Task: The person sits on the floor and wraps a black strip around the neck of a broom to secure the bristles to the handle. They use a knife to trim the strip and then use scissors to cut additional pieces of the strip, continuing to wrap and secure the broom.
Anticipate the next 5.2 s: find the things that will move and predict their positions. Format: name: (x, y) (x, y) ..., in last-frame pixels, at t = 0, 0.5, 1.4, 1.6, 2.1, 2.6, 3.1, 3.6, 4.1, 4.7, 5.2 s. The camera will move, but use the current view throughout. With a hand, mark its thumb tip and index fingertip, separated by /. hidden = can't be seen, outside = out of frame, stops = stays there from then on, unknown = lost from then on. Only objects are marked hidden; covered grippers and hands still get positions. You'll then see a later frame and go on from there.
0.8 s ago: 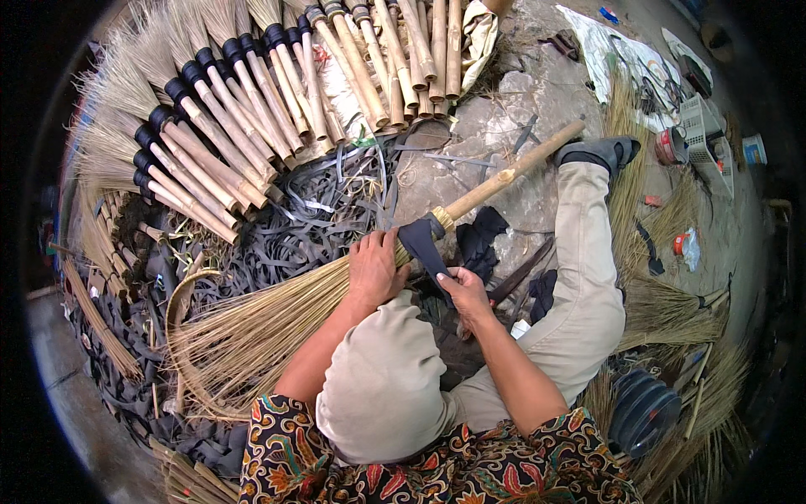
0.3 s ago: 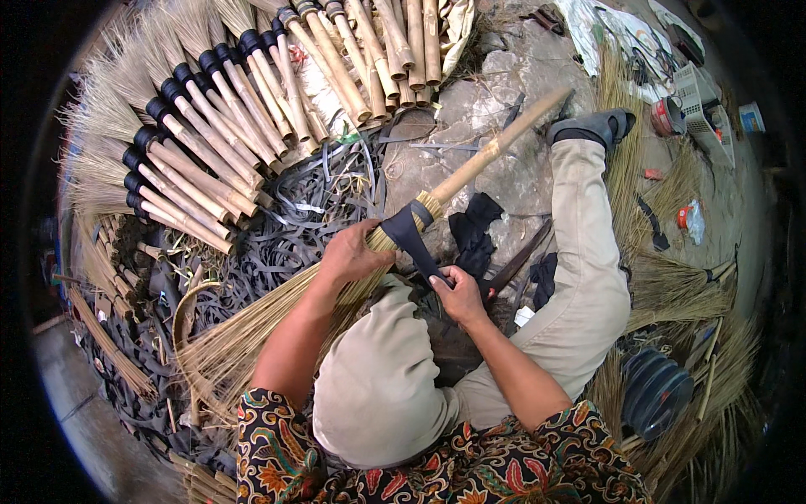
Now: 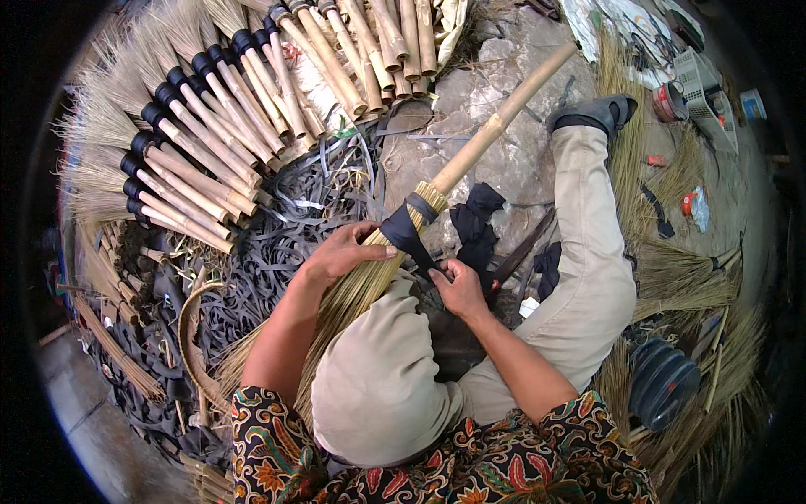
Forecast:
straw broom with bamboo handle: (382, 247) (387, 265) (389, 269) (379, 248) (371, 236) (254, 141) (181, 144) (316, 159) (386, 241) (386, 237) (396, 257)
black wrapping strip: (405, 238) (403, 244) (424, 253) (418, 238) (401, 204) (397, 174) (373, 57) (413, 191) (417, 236) (413, 230) (426, 241)
left hand: (393, 256)/(391, 235) (381, 251)/(401, 249) (401, 276)/(403, 250) (400, 259)/(386, 236) (393, 266)/(371, 207) (300, 174)/(266, 94) (284, 218)/(185, 49) (337, 189)/(324, 136) (410, 245)/(390, 220) (400, 238)/(389, 224) (417, 259)/(416, 248)
right hand: (431, 272)/(438, 272) (431, 245)/(430, 231) (417, 222)/(417, 208) (440, 274)/(448, 255) (383, 86)/(365, 104) (495, 326)/(480, 281) (401, 117)/(409, 74) (458, 173)/(457, 183) (429, 232)/(435, 244) (419, 236)/(424, 243) (431, 245)/(436, 252)

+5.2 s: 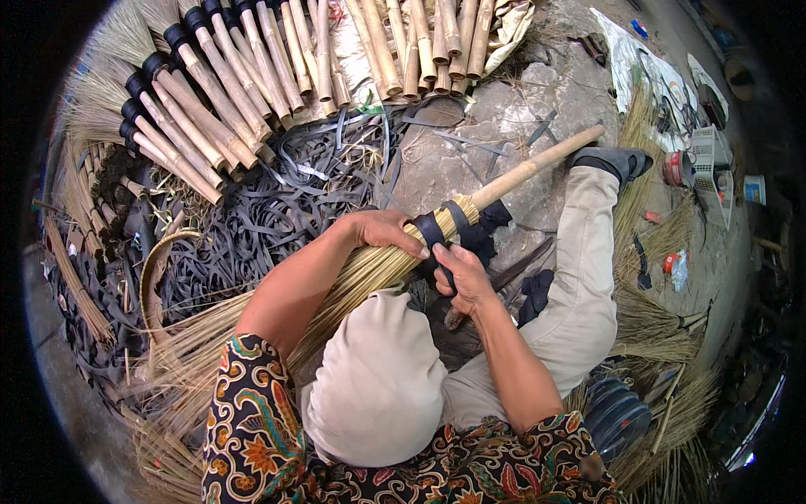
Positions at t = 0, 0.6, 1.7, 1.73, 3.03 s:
straw broom with bamboo handle: (397, 248) (390, 251) (392, 243) (391, 242) (390, 233)
left hand: (420, 256)/(417, 244) (411, 259)/(403, 226) (402, 252)/(393, 222) (403, 251)/(393, 220) (410, 238)/(396, 217)
right hand: (437, 245)/(440, 253) (426, 236)/(428, 250) (437, 236)/(439, 250) (437, 236)/(438, 250) (431, 227)/(426, 236)

